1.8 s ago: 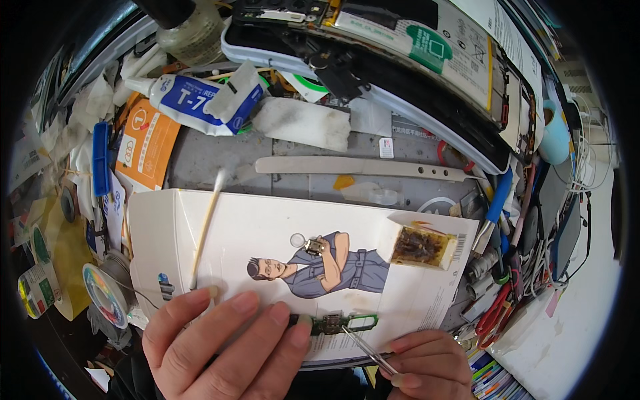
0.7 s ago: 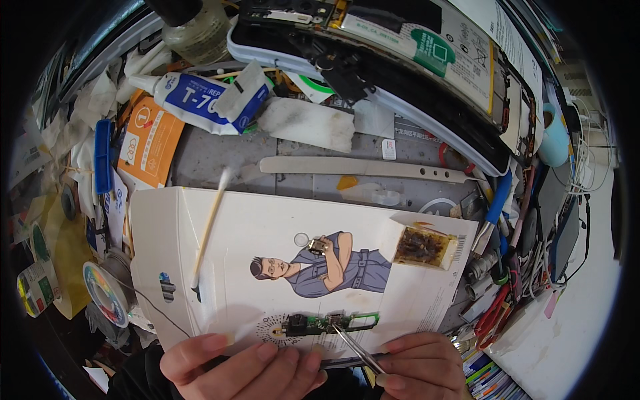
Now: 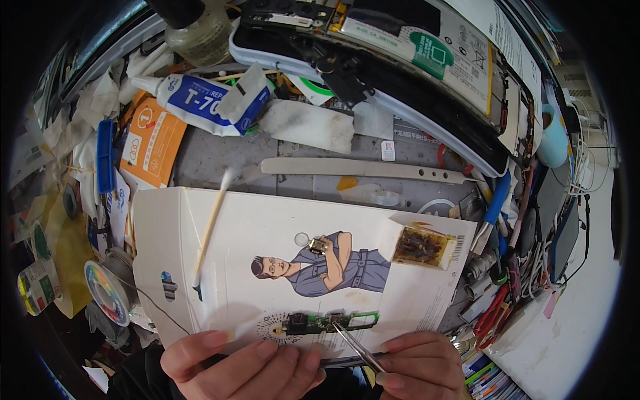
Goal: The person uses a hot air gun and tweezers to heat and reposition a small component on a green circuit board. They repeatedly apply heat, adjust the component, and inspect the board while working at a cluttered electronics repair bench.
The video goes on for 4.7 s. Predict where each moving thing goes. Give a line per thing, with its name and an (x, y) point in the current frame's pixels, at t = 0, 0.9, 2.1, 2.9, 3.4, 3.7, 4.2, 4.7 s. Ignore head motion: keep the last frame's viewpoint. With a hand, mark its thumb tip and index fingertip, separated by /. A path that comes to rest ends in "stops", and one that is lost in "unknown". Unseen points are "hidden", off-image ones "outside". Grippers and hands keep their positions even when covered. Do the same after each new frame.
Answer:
metal tweezers: (364, 353) (423, 368) hidden hidden hidden outside outside (432, 357)
left hand: (305, 365)/(315, 361) outside unknown
right hand: (382, 375)/(381, 379) (415, 393)/(434, 356) unknown

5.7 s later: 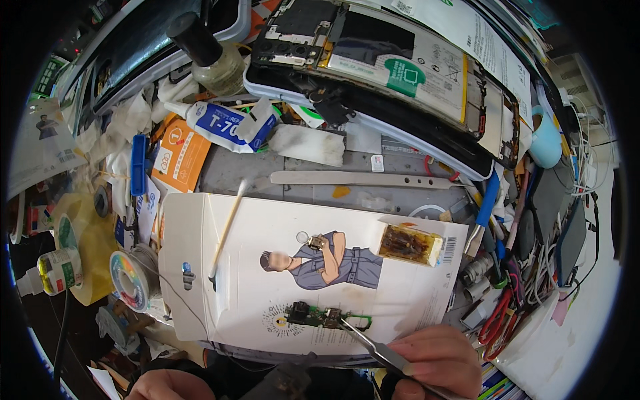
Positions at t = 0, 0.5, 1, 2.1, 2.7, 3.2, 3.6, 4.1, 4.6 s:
metal tweezers: (394, 361) (382, 355) stops
right hand: (393, 388)/(417, 366) (384, 378)/(405, 361) (380, 383)/(405, 365) (384, 384)/(408, 365) (383, 383)/(406, 365) (383, 382)/(404, 363) (381, 383)/(405, 364) stops

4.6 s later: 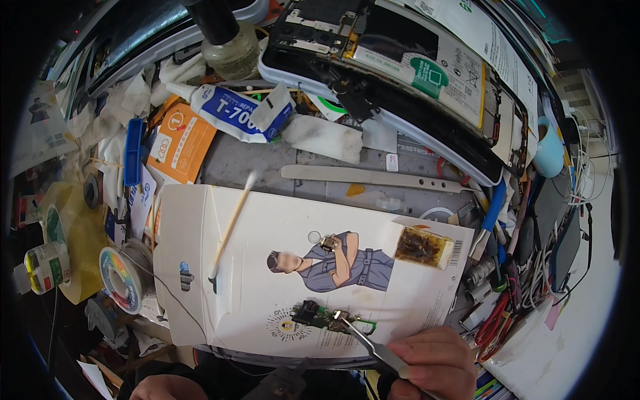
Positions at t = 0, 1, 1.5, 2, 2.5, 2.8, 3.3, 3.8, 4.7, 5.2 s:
metal tweezers: (388, 358) (392, 359) (406, 373) (383, 374) (378, 365) (378, 364) (378, 363) (378, 362) (407, 376) (382, 359)
black hot air gun: (278, 388) (280, 394) (242, 355) (278, 281) (281, 298) (284, 299) (285, 299) (284, 301) (263, 335) outside
small green circuit board: (333, 319) (334, 320) (359, 336) (343, 320) (357, 323) (359, 323) (362, 322) (361, 322) (355, 330) (328, 317)
right hand: (389, 391)/(412, 369) (390, 388)/(411, 369) (389, 391)/(415, 378) (374, 387)/(388, 372) (376, 376)/(386, 365) (374, 377)/(382, 366) (374, 378)/(381, 366) (375, 379)/(383, 366) outside/(419, 385) (383, 385)/(399, 372)

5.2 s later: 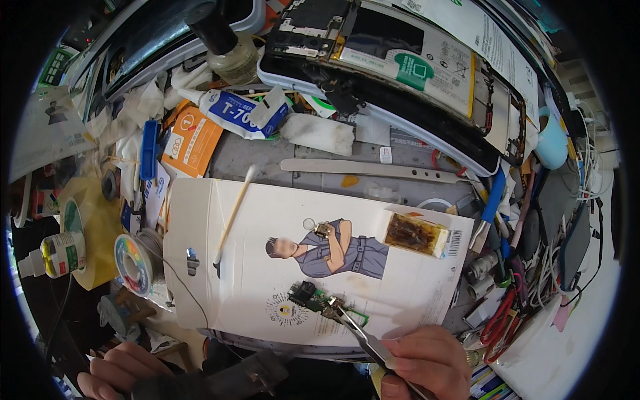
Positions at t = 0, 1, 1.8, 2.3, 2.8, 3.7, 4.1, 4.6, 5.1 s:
metal tweezers: (379, 350) (375, 345) (375, 346) (377, 346) (394, 341) (363, 349) stops
black hot air gun: (215, 387) (235, 382) (236, 378) (247, 373) (243, 376) (253, 369) stops
left hand: outside/(111, 385) outside/(115, 383) outside/(115, 377) (128, 381)/(131, 386) outside outside/(155, 399) outside/(162, 398) outside/(154, 395) outside/(155, 395)
right hand: (379, 377)/(394, 363) (376, 367)/(387, 355) (381, 369)/(389, 358) (380, 365)/(388, 354) (399, 371)/(414, 348) (367, 380)/(376, 366) stops

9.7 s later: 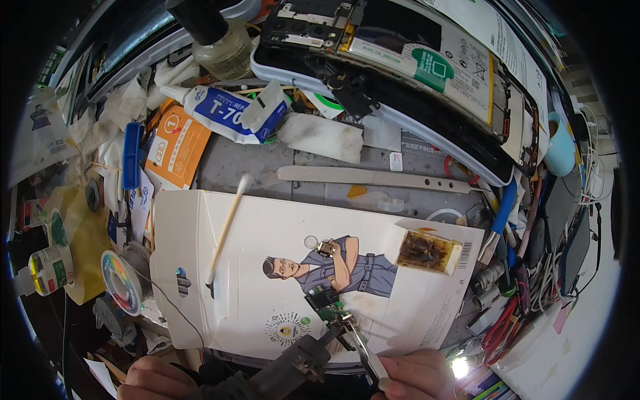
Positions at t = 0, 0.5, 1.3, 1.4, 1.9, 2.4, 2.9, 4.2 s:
right hand: (376, 390)/(386, 381) (374, 389)/(382, 378) (377, 389)/(386, 378) (377, 390)/(385, 379) (377, 388)/(386, 378) (379, 388)/(388, 377) (379, 388)/(389, 378) (378, 382)/(370, 367)

